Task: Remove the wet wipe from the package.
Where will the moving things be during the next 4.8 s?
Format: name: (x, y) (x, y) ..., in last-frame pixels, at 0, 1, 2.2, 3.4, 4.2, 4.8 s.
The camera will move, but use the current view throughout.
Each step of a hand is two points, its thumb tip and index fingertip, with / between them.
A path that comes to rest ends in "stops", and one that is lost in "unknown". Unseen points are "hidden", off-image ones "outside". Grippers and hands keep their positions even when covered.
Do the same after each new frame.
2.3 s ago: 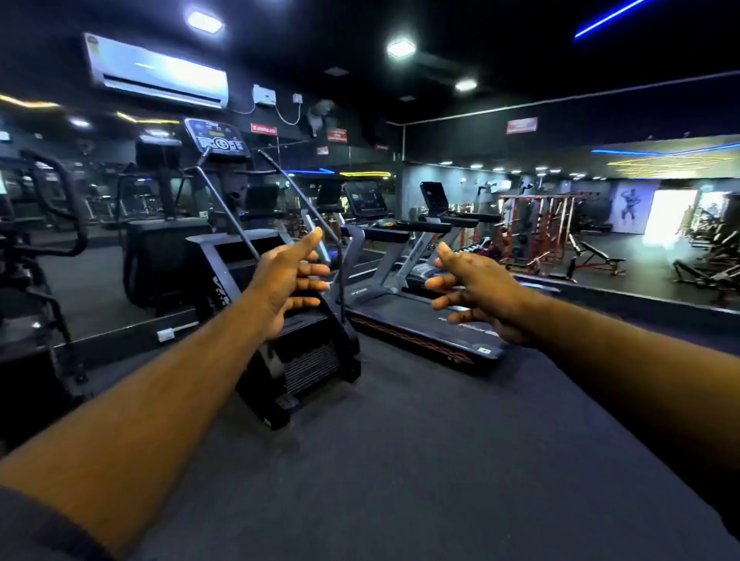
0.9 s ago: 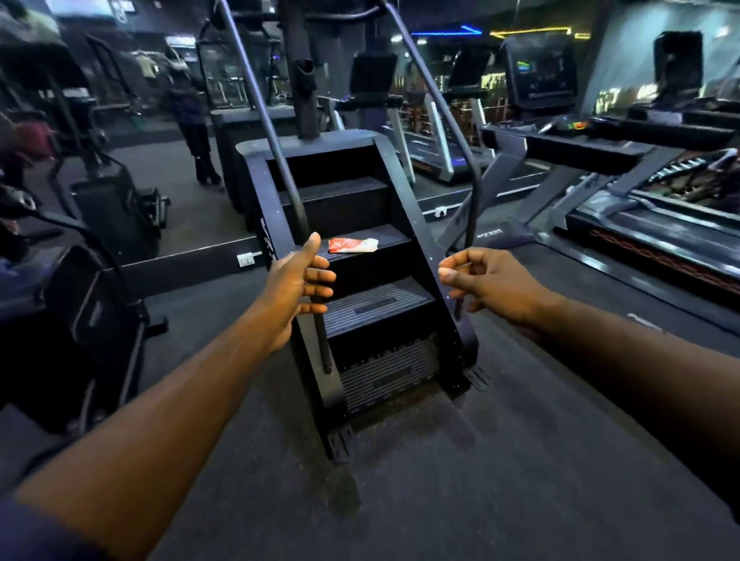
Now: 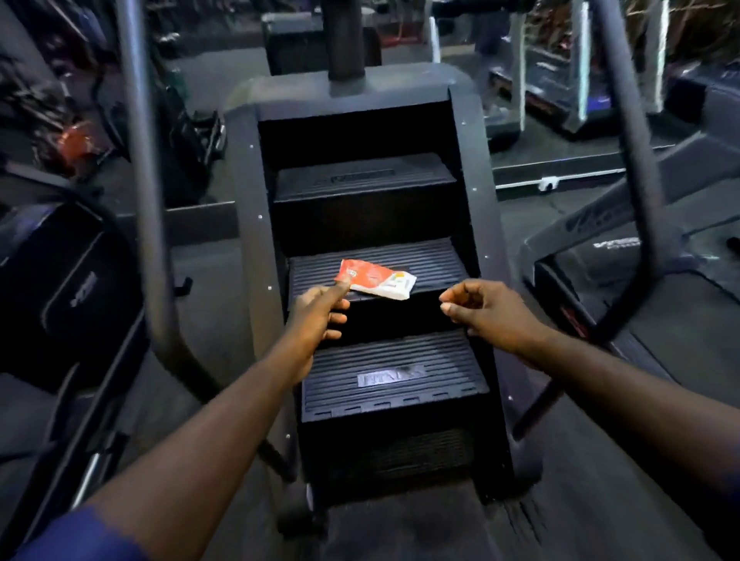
left hand: (345, 285)/(345, 302) (385, 279)/(365, 269) (362, 261)/(360, 266) (372, 273)/(359, 269) stops
right hand: (441, 314)/(443, 309) (390, 280)/(387, 269) (372, 276)/(369, 274) (376, 255)/(375, 263) (380, 257)/(374, 253) (371, 259)/(372, 257)

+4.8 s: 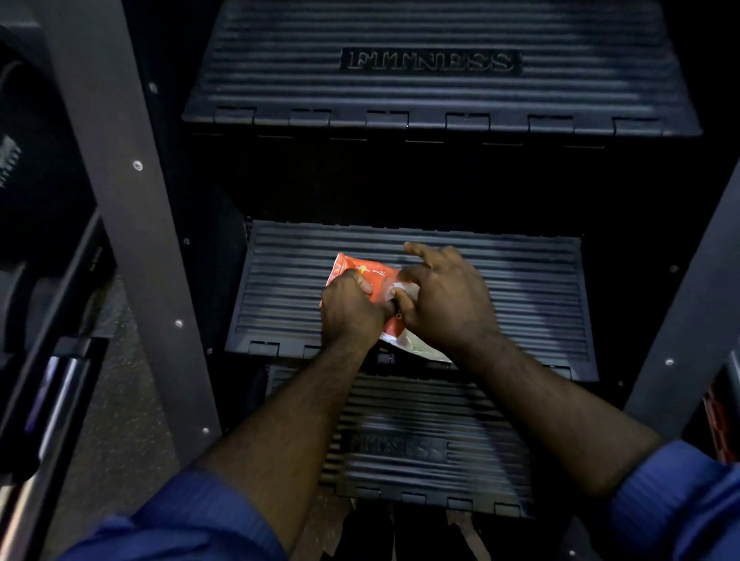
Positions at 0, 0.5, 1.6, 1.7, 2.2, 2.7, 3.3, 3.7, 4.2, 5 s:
orange and white wet wipe package: (387, 303) (398, 311) (401, 309) (393, 299) (396, 297) (399, 308) (400, 311) (397, 302) (394, 297) (382, 299)
white wet wipe: (401, 291) (406, 287) (417, 295) (417, 314) (420, 323) (432, 304) (448, 311) (440, 326) (448, 325) (483, 280)
left hand: (397, 302)/(371, 294) (398, 302)/(369, 295) (400, 308)/(370, 297) (392, 309)/(368, 297) (395, 300)/(368, 294) (399, 312)/(361, 290) (410, 304)/(381, 286) (428, 316)/(383, 288) (397, 302)/(376, 292) (361, 306)/(368, 283)
right hand: (399, 291)/(403, 278) (425, 257)/(419, 263) (478, 286)/(467, 292) (463, 276)/(457, 284) (444, 316)/(446, 323) (469, 285)/(456, 309) (494, 278)/(486, 298) (472, 291)/(465, 311) (501, 299)/(485, 314) (509, 260)/(491, 279)

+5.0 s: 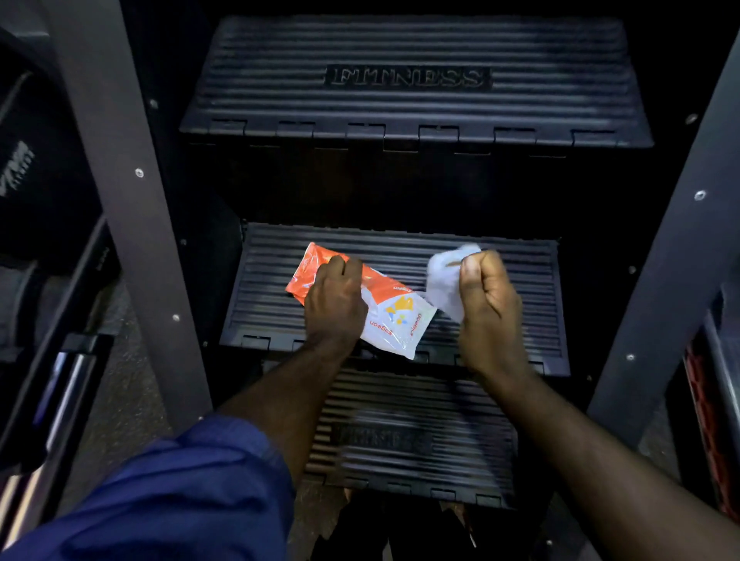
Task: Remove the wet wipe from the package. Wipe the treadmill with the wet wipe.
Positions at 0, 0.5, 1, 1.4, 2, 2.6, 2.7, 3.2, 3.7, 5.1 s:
orange and white wet wipe package: (369, 298) (371, 296) (373, 295) (376, 292) (374, 279) (374, 279) (374, 279) hidden hidden hidden
white wet wipe: (449, 279) (443, 390) (422, 372) (427, 361) outside hidden hidden hidden hidden hidden
left hand: (346, 303)/(353, 283) (352, 294)/(354, 299) (359, 291)/(359, 296) (388, 335)/(386, 291) (416, 557)/(422, 526) unknown
right hand: (471, 261)/(457, 278) (391, 340)/(367, 295) (376, 328)/(359, 292) (419, 305)/(410, 296) (452, 558)/(482, 495) unknown

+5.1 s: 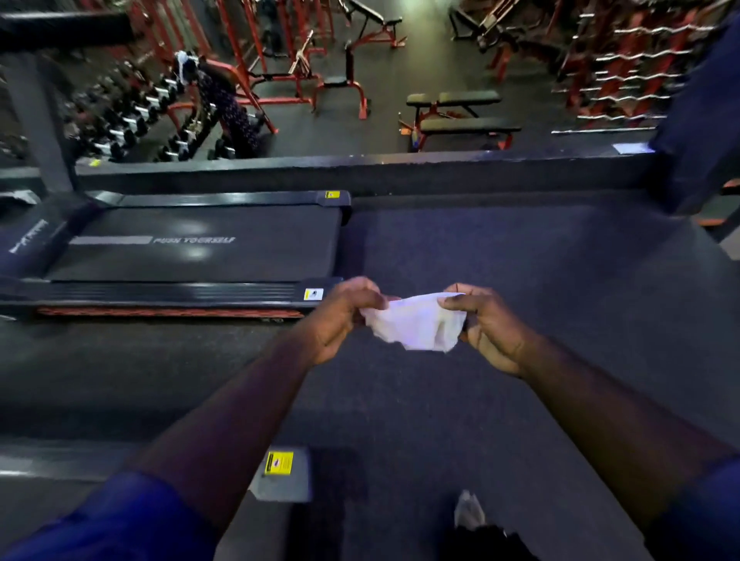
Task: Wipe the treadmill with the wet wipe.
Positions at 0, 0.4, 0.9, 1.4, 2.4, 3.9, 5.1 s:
white wet wipe: (416, 322) (401, 191) (298, 139) (226, 90) outside outside outside
left hand: (389, 310)/(381, 302) (384, 193)/(379, 200) (288, 141)/(284, 141) (223, 88)/(220, 90) outside outside outside
right hand: (442, 306)/(444, 309) (411, 167)/(407, 174) (306, 134)/(302, 141) (217, 79)/(214, 88) outside outside outside

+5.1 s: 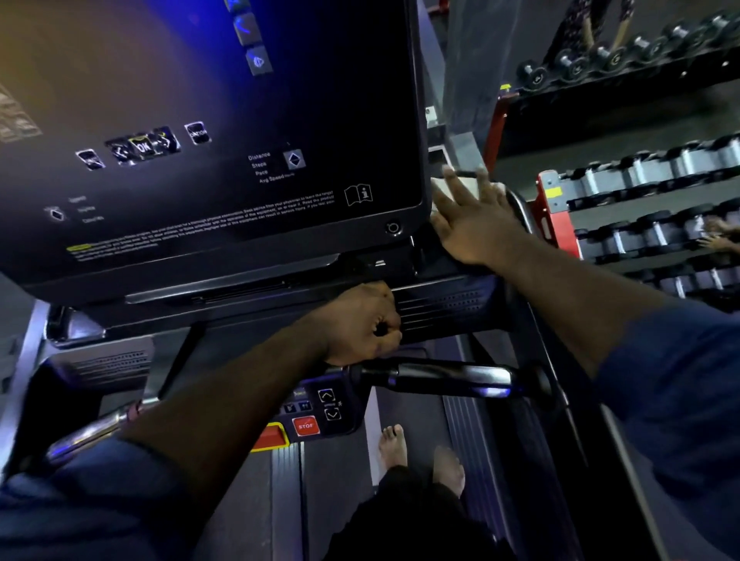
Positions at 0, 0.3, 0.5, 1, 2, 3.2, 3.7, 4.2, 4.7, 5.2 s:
white wet wipe: (465, 191) (461, 231) (464, 186) (476, 199) (490, 192) (529, 315) (548, 320) (507, 199) (566, 317) (531, 294)
left hand: (398, 335)/(380, 345) (399, 333)/(379, 343) (400, 332)/(379, 343) (401, 322)/(411, 306) (423, 298)/(443, 273) (484, 403)/(451, 363) (484, 403)/(463, 355) (486, 399)/(470, 341) (486, 402)/(454, 359) (431, 393)/(399, 349)
right hand: (436, 211)/(435, 178) (450, 252)/(444, 211) (420, 211)/(421, 172) (462, 218)/(471, 182) (498, 213)/(487, 177) (534, 341)/(520, 300) (551, 340)/(549, 296) (509, 209)/(506, 179) (561, 339)/(570, 298) (544, 335)/(490, 292)

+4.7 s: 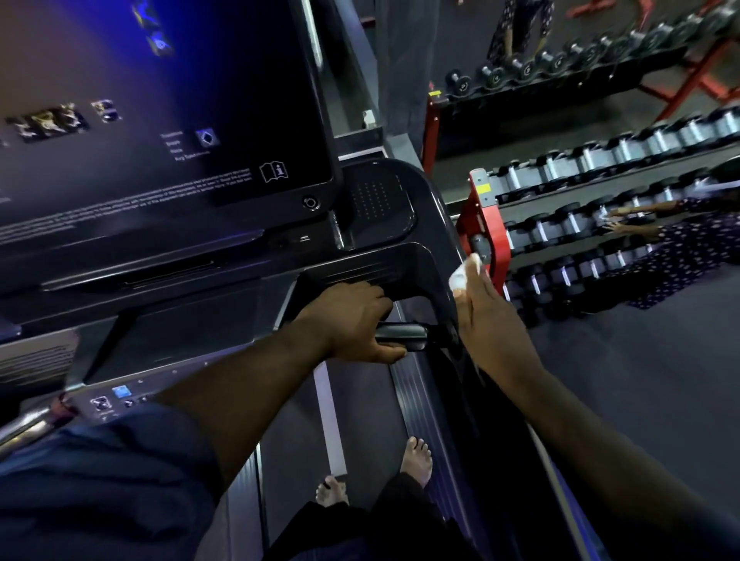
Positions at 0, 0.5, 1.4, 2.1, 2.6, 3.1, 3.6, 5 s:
white wet wipe: (465, 274) (437, 258) (332, 258) (304, 272) (308, 299) (330, 300) (374, 288) hidden
left hand: (404, 353)/(378, 321) (353, 347)/(326, 315) (293, 314)/(263, 283) (255, 290)/(258, 300) (257, 291)/(259, 295) (269, 293)/(266, 293) (285, 300)/(286, 298) (302, 293)/(295, 288)
right hand: (461, 292)/(468, 259) (451, 293)/(405, 260) (352, 279)/(311, 273) (313, 283)/(288, 277) (308, 299)/(306, 294) (339, 303)/(339, 306) (395, 292)/(382, 297) (431, 314)/(439, 313)

